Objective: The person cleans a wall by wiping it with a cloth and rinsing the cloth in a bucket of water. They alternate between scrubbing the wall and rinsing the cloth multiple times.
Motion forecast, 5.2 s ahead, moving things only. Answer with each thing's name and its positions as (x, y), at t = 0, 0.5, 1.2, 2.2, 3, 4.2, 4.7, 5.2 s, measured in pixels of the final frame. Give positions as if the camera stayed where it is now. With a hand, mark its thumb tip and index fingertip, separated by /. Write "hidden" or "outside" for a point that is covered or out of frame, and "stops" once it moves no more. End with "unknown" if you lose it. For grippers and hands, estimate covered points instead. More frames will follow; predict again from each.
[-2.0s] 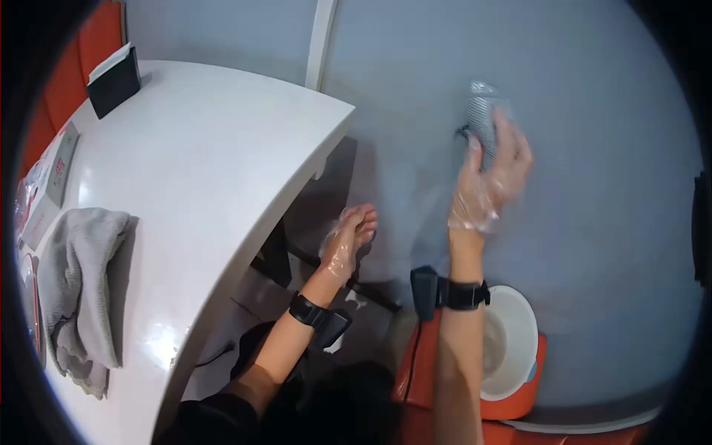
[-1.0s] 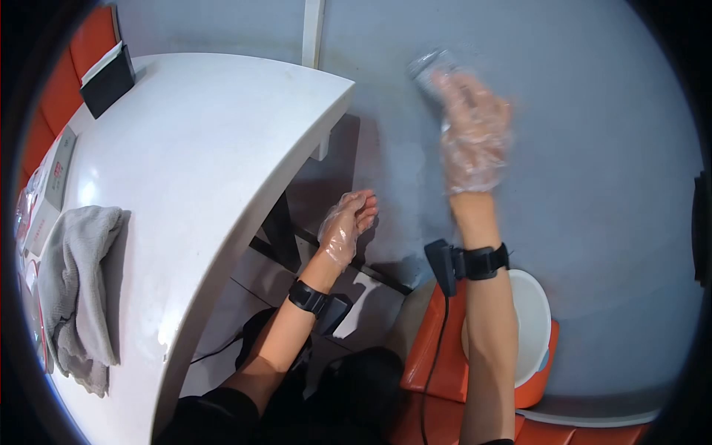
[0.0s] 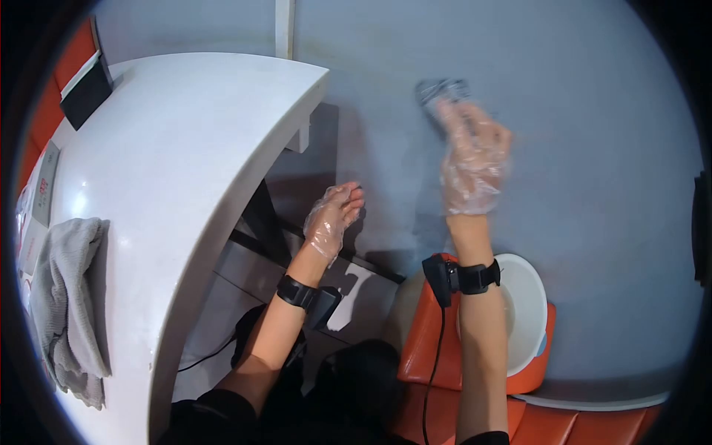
grey mesh cleaning cloth: (443, 98) (418, 117) (367, 34) (300, 18) (310, 47) (339, 51) (295, 19) (365, 67)
left hand: (347, 189)/(356, 186) (348, 187)/(355, 185) (334, 173)/(342, 172) (351, 190)/(358, 194) (340, 181)/(351, 181) (343, 187)/(352, 188) (341, 185)/(351, 185) (354, 191)/(364, 187)
right hand: (468, 140)/(442, 104) (450, 148)/(427, 118) (384, 62)/(362, 39) (325, 29)/(313, 22) (332, 51)/(323, 49) (353, 55)/(340, 48) (318, 20)/(311, 17) (378, 82)/(367, 61)

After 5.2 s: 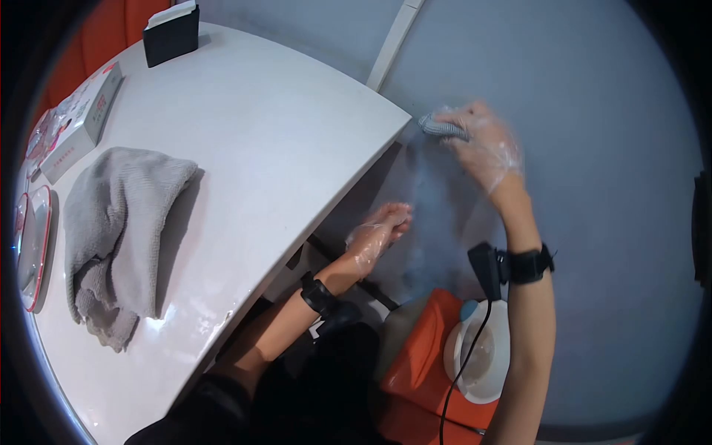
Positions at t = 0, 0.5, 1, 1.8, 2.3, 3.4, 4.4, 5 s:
grey mesh cleaning cloth: (444, 127) (407, 189) (456, 57) (492, 166) (517, 333) (511, 358) (508, 328) (504, 79)
left hand: (403, 213)/(408, 212) (415, 193)/(405, 166) (450, 77)/(450, 46) (473, 183)/(494, 173) (509, 332)/(520, 332) (521, 363)/(526, 352) (511, 330)/(519, 316) (502, 86)/(496, 62)
right hand: (450, 141)/(445, 122) (425, 195)/(420, 179) (439, 260)/(442, 247) (442, 276)/(443, 263) (523, 359)/(525, 347) (536, 355)/(532, 353) (514, 348)/(525, 337) (509, 339)/(525, 324)

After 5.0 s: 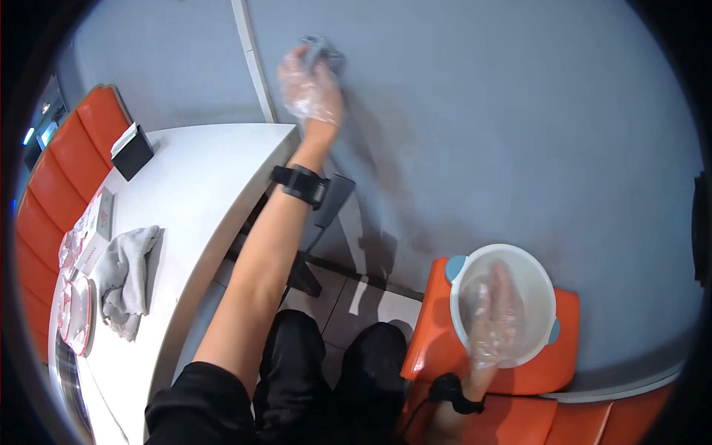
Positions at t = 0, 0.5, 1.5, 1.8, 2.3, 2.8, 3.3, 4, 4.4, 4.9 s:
grey mesh cleaning cloth: (320, 56) (313, 62) (382, 216) (391, 205) (352, 143) (329, 127) (298, 80) (312, 114) stops
left hand: (321, 62)/(305, 50) (306, 72)/(291, 61) (383, 220)/(379, 213) (364, 205)/(381, 196) (326, 199)/(344, 198) (322, 198)/(340, 198) (318, 182)/(335, 183) (318, 193)/(332, 190) (342, 200)/(356, 198) (351, 208)/(362, 207)
right hand: (478, 287)/(494, 262) (379, 269)/(382, 252) (400, 226)/(390, 217) (385, 211)/(405, 198) (375, 157)/(347, 139) (353, 132)/(325, 124) (320, 101)/(292, 93) (331, 128)/(307, 117) (334, 129)/(307, 118) (339, 127)/(305, 122)

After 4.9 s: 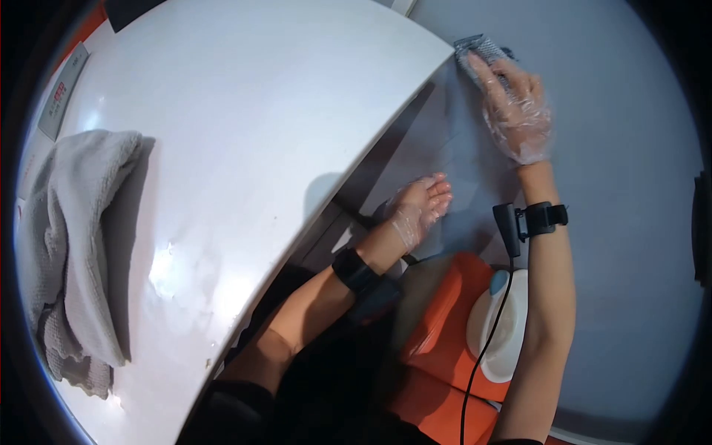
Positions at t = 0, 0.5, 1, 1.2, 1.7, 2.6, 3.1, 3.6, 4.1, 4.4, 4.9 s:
grey mesh cleaning cloth: (483, 60) (488, 63) (495, 68) (494, 69) outside (435, 37) (443, 41) (450, 44) (483, 115) (454, 109) (529, 29)
left hand: (433, 176)/(441, 178) (426, 177)/(434, 180) (425, 168)/(431, 170) (425, 169)/(431, 171) (412, 161)/(419, 162) (396, 92)/(421, 90) (365, 84)/(401, 80) (373, 94)/(399, 89) (461, 99)/(476, 100) (451, 117)/(445, 116) (447, 107)/(454, 104)
right hand: (494, 92)/(471, 61) (503, 92)/(480, 64) (508, 97)/(491, 68) (505, 102)/(488, 72) (479, 20)/outside (448, 31)/(428, 29) (452, 30)/(437, 34) (468, 44)/(446, 42) (494, 101)/(497, 88) (469, 141)/(467, 103) (551, 67)/(531, 23)

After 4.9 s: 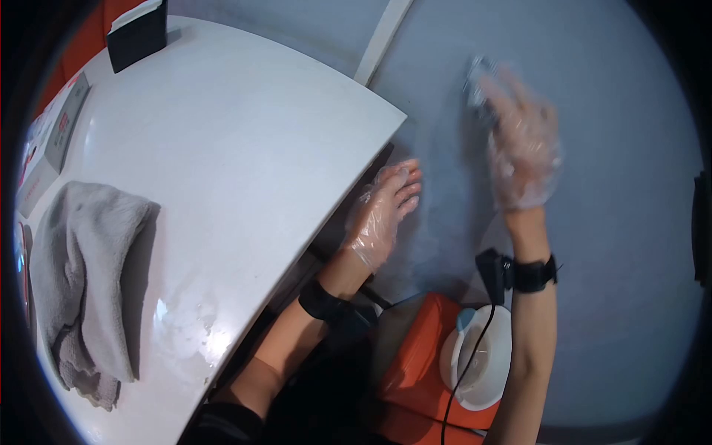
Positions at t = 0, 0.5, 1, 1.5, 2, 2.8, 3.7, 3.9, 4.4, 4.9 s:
grey mesh cleaning cloth: (481, 89) (448, 69) (418, 98) (436, 65) (449, 56) (437, 143) (403, 175) (457, 191) (442, 196) (393, 268)
left hand: (405, 169)/(415, 163) (395, 171)/(405, 168) (394, 174)/(402, 169) (385, 172)/(394, 170) (384, 176)/(393, 173) (390, 179)/(397, 178) (382, 182)/(354, 159) (415, 190)/(415, 155) (388, 189)/(421, 172) (372, 266)/(387, 269)
right hand: (502, 123)/(482, 84) (474, 98)/(454, 78) (451, 107)/(433, 95) (466, 81)/(448, 71) (482, 79)/(466, 65) (450, 157)/(439, 125) (425, 277)/(443, 256) (411, 273)/(420, 255) (410, 266)/(411, 258) (428, 273)/(426, 269)

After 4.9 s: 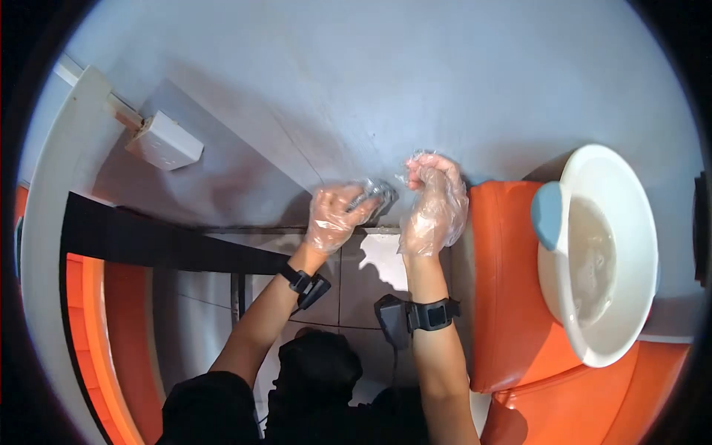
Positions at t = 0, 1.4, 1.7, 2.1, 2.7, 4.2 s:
grey mesh cleaning cloth: (373, 197) (366, 306) (366, 306) (366, 306) (366, 306) (372, 289)
white basin with blue handles: (599, 256) (599, 265) (513, 248) (365, 253) (366, 255) (373, 247)
left hand: (359, 207)/(377, 198) (552, 268)/(564, 232) (384, 265)/(408, 249) (284, 281)/(292, 277) (322, 270)/(326, 259) (342, 227)/(360, 223)
right hand: (429, 170)/(421, 165) (399, 226)/(396, 218) (401, 257)/(401, 239) (391, 279)/(396, 263) (400, 269)/(400, 276) (401, 282)/(394, 290)

